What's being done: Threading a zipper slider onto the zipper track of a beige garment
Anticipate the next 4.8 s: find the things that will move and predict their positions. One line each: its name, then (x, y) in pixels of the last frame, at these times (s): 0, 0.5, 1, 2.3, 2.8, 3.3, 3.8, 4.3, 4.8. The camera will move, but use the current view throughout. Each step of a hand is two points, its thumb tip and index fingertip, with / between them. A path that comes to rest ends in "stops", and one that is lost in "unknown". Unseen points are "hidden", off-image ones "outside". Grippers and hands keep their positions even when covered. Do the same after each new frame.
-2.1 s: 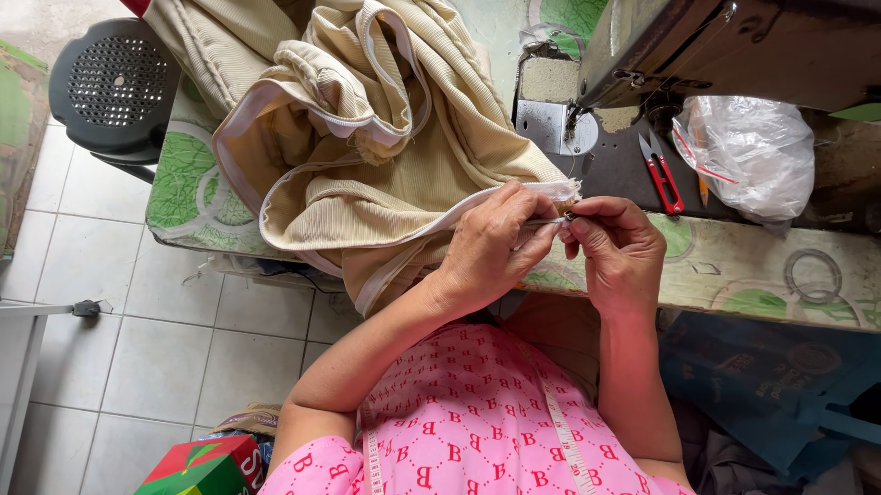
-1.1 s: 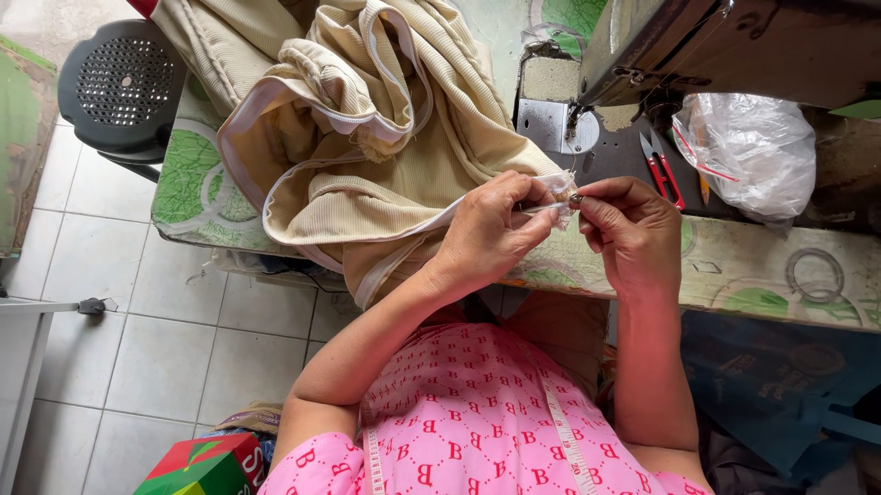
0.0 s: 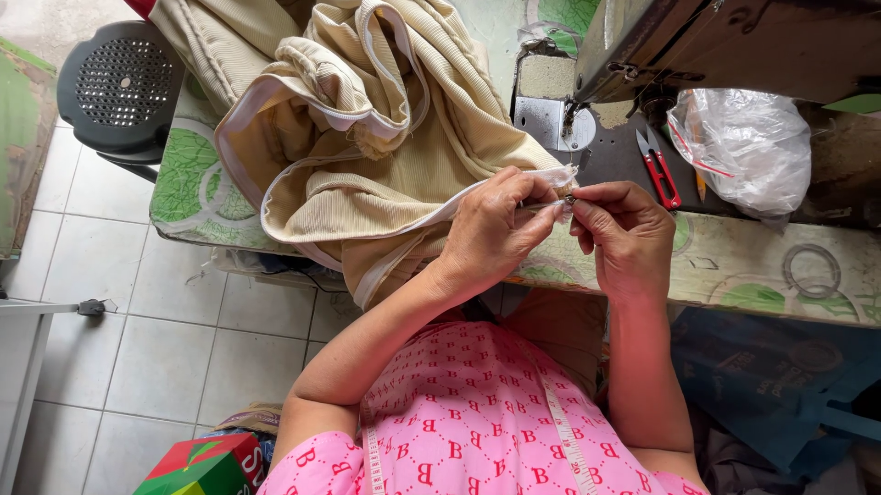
small metal zipper slider: (569, 201) (579, 196) (576, 199) (572, 206) (565, 205) (569, 210) (566, 213) (568, 219) (566, 226)
left hand: (557, 212)/(554, 204) (560, 210)/(557, 205) (559, 213)/(559, 204) (557, 213)/(556, 207) (557, 213)/(551, 206) (553, 215)/(552, 207) (556, 218)/(554, 208) (559, 220)/(557, 212) (556, 223)/(557, 222)
right hand: (574, 202)/(579, 195) (585, 199)/(590, 195) (581, 200)/(588, 196) (578, 208)/(582, 203) (568, 209)/(577, 202) (569, 208)/(575, 203) (569, 212)/(575, 209) (572, 213)/(575, 212) (570, 219)/(576, 219)

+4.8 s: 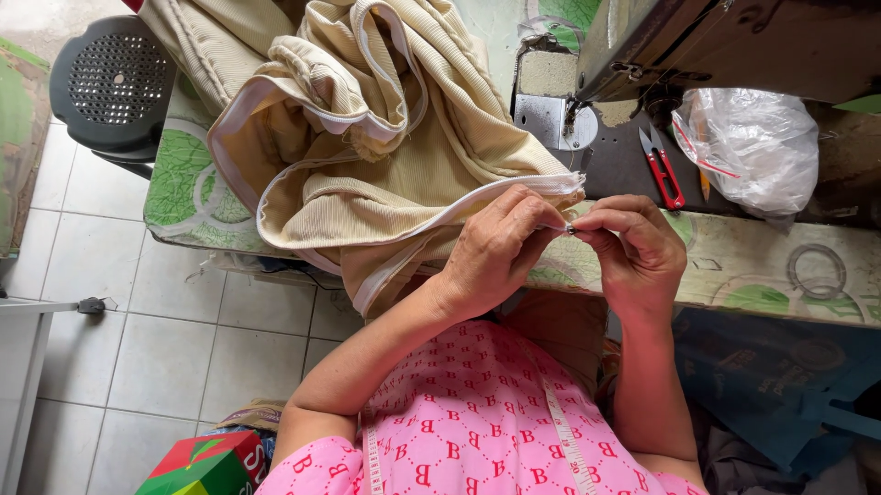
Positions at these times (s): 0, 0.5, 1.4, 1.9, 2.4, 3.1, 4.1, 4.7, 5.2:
small metal zipper slider: (570, 228) (567, 237) (567, 238) (567, 233) (565, 232) (560, 225) (550, 224) (553, 227) (553, 235)
left hand: (560, 226)/(560, 225) (557, 235)/(556, 237) (552, 240)/(554, 236) (554, 240)/(555, 234) (552, 239)/(551, 232) (548, 235)/(548, 227) (550, 214)/(560, 205) (553, 218)/(558, 210) (553, 229)/(554, 218)
right hand: (574, 221)/(580, 221) (570, 228)/(575, 230) (567, 232)/(574, 231) (568, 233)/(574, 226) (567, 232)/(574, 229) (561, 227)/(566, 223) (566, 233)/(576, 226) (560, 218)/(561, 218) (562, 221)/(563, 222)

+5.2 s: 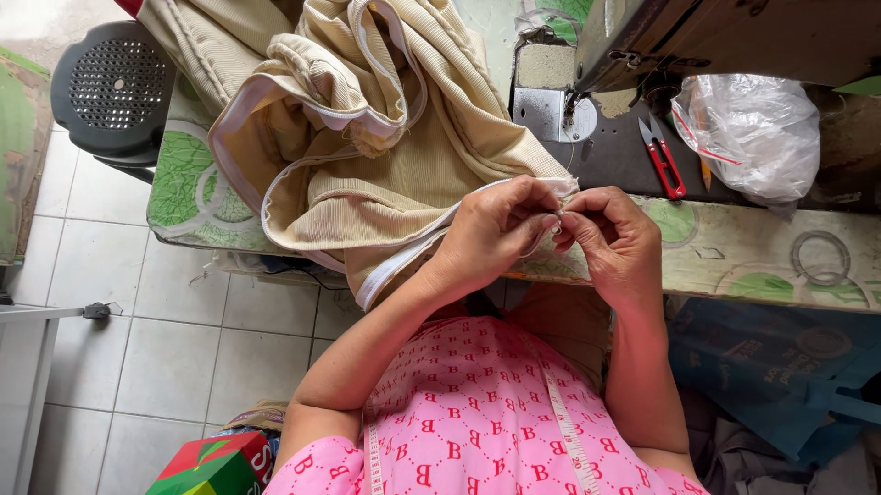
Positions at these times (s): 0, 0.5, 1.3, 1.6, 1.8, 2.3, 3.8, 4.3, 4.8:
left hand: (555, 220)/(556, 208) (556, 214)/(561, 207) (551, 239)/(549, 212) (549, 229)/(546, 219) (545, 227)/(542, 218) (543, 224)/(542, 221) (552, 239)/(555, 235) (545, 237)/(551, 234) (543, 238)/(548, 231)
right hand: (565, 212)/(566, 213) (566, 215)/(567, 216) (565, 211)/(570, 213) (569, 212)/(577, 211) (562, 228)/(589, 203) (562, 223)/(565, 208) (559, 237)/(563, 228) (558, 240)/(571, 238) (550, 242)/(559, 226)

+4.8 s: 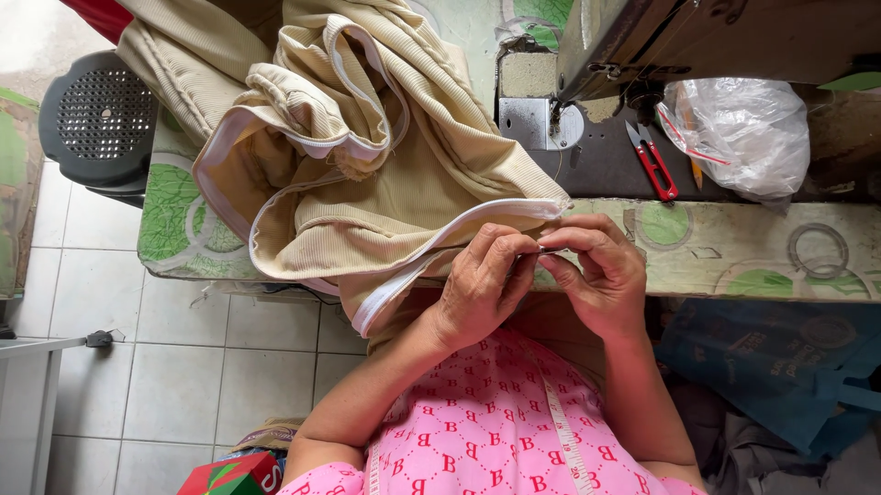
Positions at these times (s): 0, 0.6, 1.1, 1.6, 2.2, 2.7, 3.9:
small metal zipper slider: (545, 250) (547, 254) (551, 257) (551, 257) (557, 245) (564, 239) (550, 234)
left hand: (534, 253)/(538, 247) (528, 257)/(535, 250) (531, 254)/(539, 245) (533, 257)/(541, 249) (534, 250)/(538, 242) (524, 201)/(517, 191) (527, 224)/(540, 185)
right hand: (542, 256)/(550, 239) (540, 255)/(541, 246) (536, 256)/(543, 244) (539, 256)/(545, 246) (546, 248)/(552, 234) (554, 239)/(560, 234) (541, 234)/(547, 227)

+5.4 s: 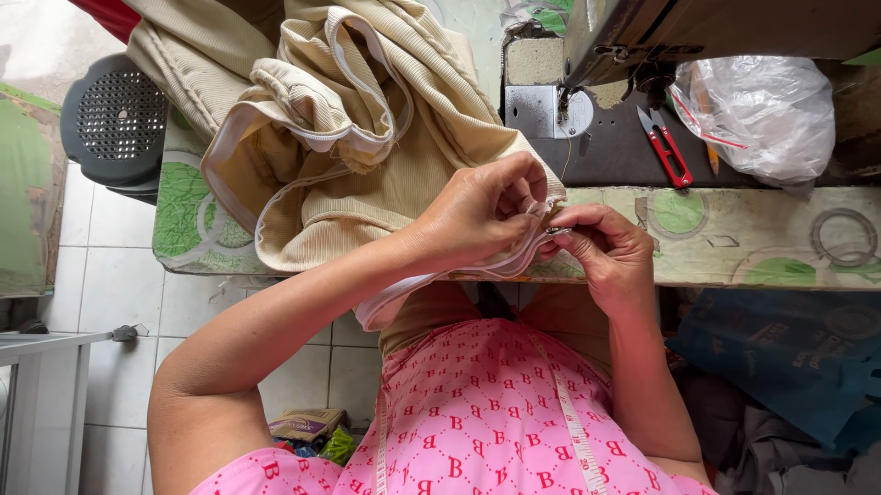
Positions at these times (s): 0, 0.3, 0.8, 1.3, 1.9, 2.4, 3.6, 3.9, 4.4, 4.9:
small metal zipper slider: (557, 231) (558, 229) (553, 223) (554, 218) (555, 223) (558, 226) (556, 212) stops
right hand: (553, 233)/(556, 225) (553, 232)/(556, 224) (555, 224)/(556, 217) (555, 219)/(559, 214) (551, 218)/(557, 215) (555, 225)/(561, 223) (550, 219)/(563, 207) (558, 210)/(562, 204) stops

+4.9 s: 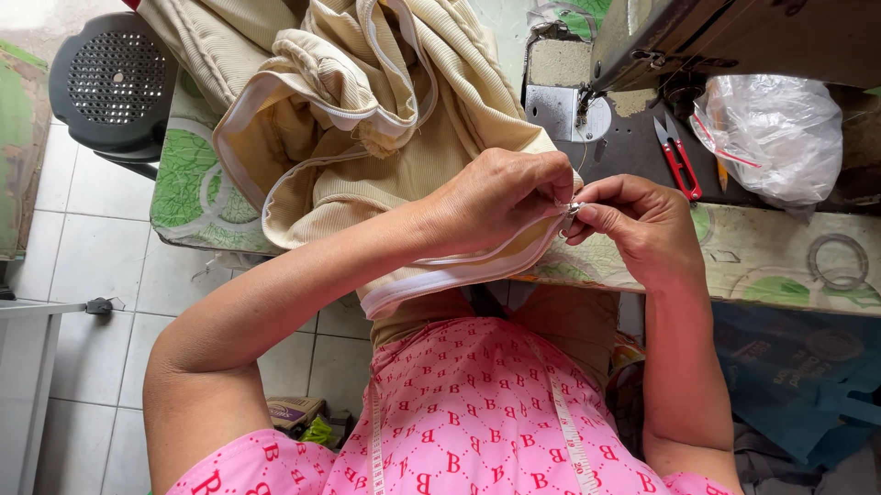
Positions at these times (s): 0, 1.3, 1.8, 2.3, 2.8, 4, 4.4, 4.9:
small metal zipper slider: (573, 210) (565, 219) (561, 222) (561, 219) (560, 224) (551, 231) (553, 233) (550, 239)
left hand: (560, 210)/(560, 200) (552, 218)/(558, 205) (555, 217)/(563, 195) (553, 219)/(552, 186) (553, 219)/(559, 186) (546, 228)/(546, 209) (544, 240)/(547, 224) (545, 243)/(544, 222)
right hand: (578, 209)/(578, 202) (572, 217)/(572, 214) (570, 218)/(570, 214) (570, 217)/(572, 214) (569, 219)/(569, 216) (555, 228)/(556, 226) stops

